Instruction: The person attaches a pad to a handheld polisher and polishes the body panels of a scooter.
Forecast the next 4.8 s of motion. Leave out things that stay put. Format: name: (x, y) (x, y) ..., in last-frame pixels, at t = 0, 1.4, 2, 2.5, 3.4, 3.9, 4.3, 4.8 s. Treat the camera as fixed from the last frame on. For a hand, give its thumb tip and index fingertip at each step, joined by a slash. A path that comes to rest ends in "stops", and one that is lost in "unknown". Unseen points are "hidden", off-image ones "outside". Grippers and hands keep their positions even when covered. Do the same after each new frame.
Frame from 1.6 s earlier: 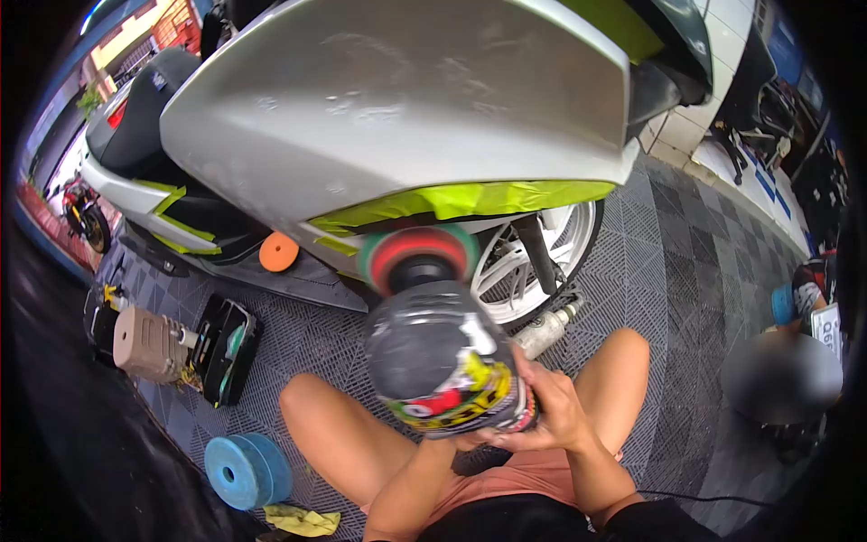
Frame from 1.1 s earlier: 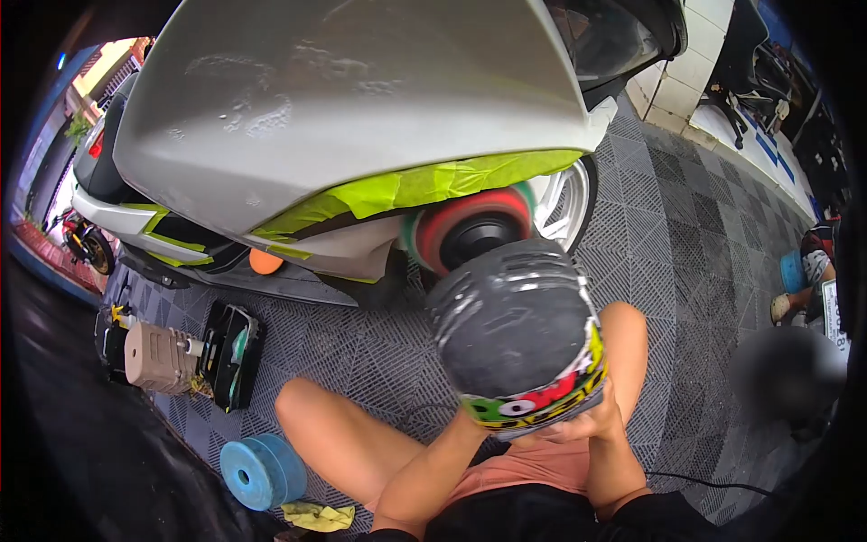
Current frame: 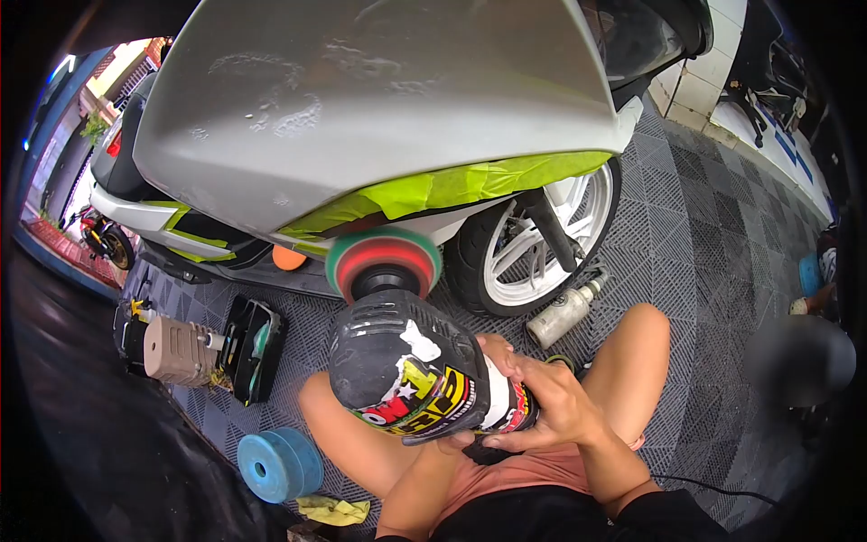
black handheld polisher with green and red pad: (406, 359) (423, 335) (507, 383) (406, 432) (468, 349) (544, 352) (551, 367) (552, 353)
left hand: (468, 454)/(482, 335) (482, 444)/(483, 333) (535, 477)/(527, 400) (440, 487)/(438, 428) (501, 425)/(495, 381) (547, 419)/(534, 349) (561, 418)/(542, 357) (561, 413)/(543, 360)
right hand: (490, 440)/(504, 368) (481, 454)/(501, 374) (521, 489)/(526, 421) (445, 511)/(422, 467) (524, 419)/(487, 400) (528, 411)/(502, 387) (543, 410)/(515, 392) (554, 426)/(527, 413)

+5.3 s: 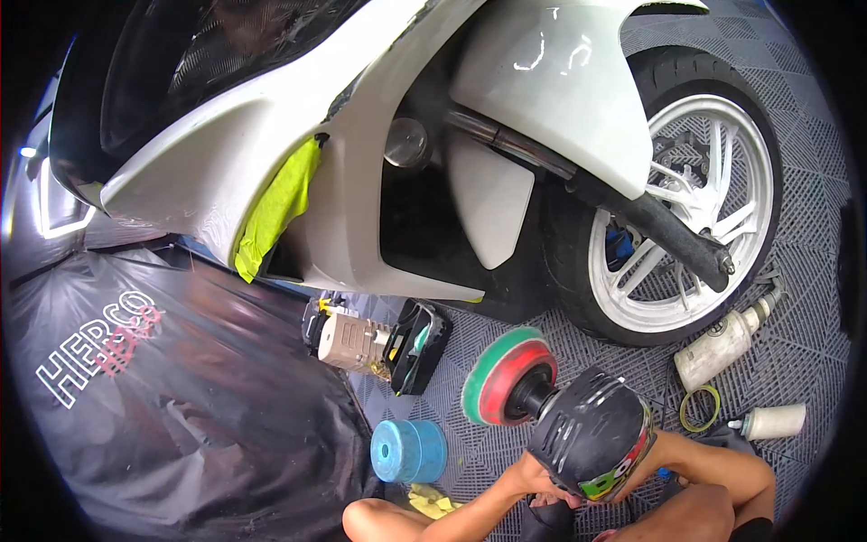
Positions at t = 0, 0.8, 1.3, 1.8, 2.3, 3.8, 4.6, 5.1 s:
black handheld polisher with green and red pad: (576, 423) (577, 433) (495, 424) (551, 414) (559, 399) (388, 426) (370, 433) (398, 443)
left hand: (571, 504)/(588, 438) (558, 509)/(571, 433) (531, 495)/(525, 383) (568, 510)/(576, 411) (566, 515)/(592, 394) outside/(585, 521) outside/(480, 536) outside
right hand: (599, 503)/(577, 477) (588, 515)/(562, 478) (546, 490)/(530, 441) (581, 515)/(558, 473) (573, 533)/(574, 439) outside outside/(585, 533) outside

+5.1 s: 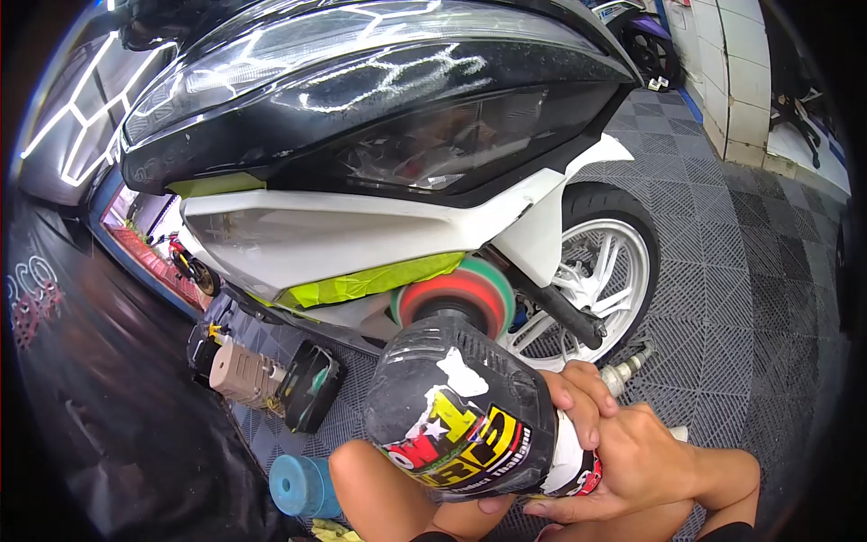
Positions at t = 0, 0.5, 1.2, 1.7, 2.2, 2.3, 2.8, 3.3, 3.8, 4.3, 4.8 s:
black handheld polisher with green and red pad: (461, 400) (479, 406) (509, 346) (526, 332) (542, 308) (565, 300) (576, 289) (580, 287) (512, 328) (510, 340) (454, 370)
left hand: (456, 526)/(554, 403) (519, 445)/(527, 383) (537, 430)/(511, 354) (563, 406)/(537, 337) (574, 384)/(542, 323) (576, 378)/(544, 309) (589, 366)/(554, 301) (592, 365)/(547, 295) (548, 397)/(514, 344) (545, 410)/(513, 342) (491, 425)/(464, 377)
right hand: (527, 515)/(579, 441) (524, 466)/(506, 398) (511, 442)/(481, 397) (512, 428)/(488, 375) (525, 406)/(501, 352) unknown

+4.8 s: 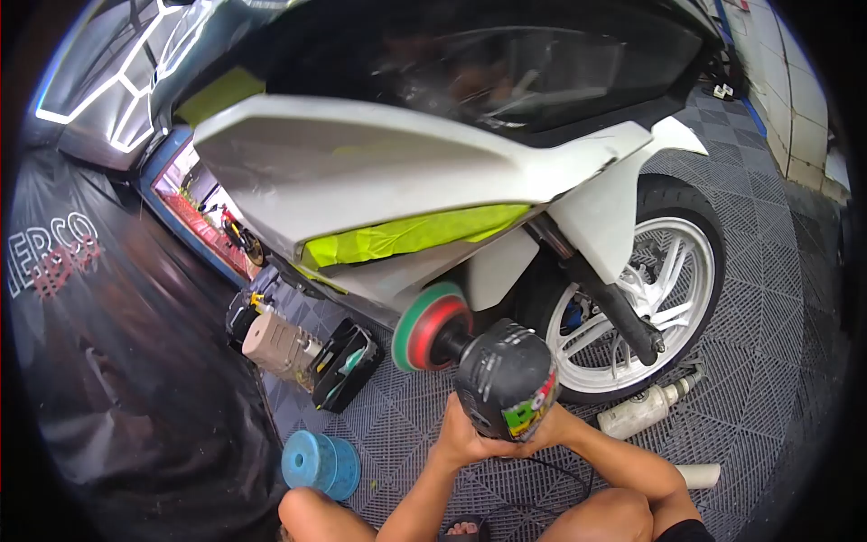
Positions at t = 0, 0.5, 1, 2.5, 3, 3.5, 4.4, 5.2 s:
black handheld polisher with green and red pad: (494, 369) (459, 374) (522, 363) (466, 387) (452, 431) (461, 418) (434, 405) (410, 397)
left hand: (525, 439)/(505, 379) (490, 446)/(480, 373) (505, 431)/(519, 357) (495, 433)/(494, 383) (432, 515)/(468, 448) (389, 514)/(433, 445) (396, 495)/(434, 423) (375, 458)/(409, 395)
right hand: (504, 454)/(487, 391) (480, 447)/(470, 392) (502, 436)/(501, 386) (494, 444)/(488, 390) (436, 524)/(472, 436) (412, 515)/(470, 452) (400, 490)/(447, 433) (401, 463)/(434, 405)

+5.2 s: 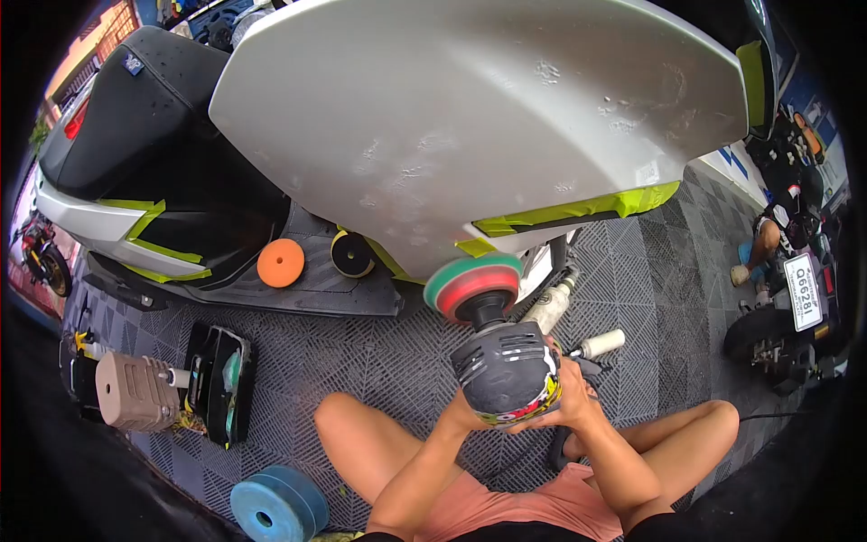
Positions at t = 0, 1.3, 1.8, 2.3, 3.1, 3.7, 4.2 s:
black handheld polisher with green and red pad: (501, 352) (460, 349) (461, 349) (464, 353) (467, 363) (455, 359) (437, 352)
left hand: (534, 420)/(534, 342) (508, 390)/(502, 337) (508, 390)/(497, 338) (513, 376)/(515, 334) (488, 360)/(488, 337) (493, 386)/(478, 332) (481, 383)/(462, 337)
right hand: (511, 420)/(534, 342) (484, 395)/(489, 337) (485, 390)/(490, 337) (483, 397)/(497, 331) (467, 385)/(491, 323) (467, 399)/(487, 323) (452, 391)/(456, 329)

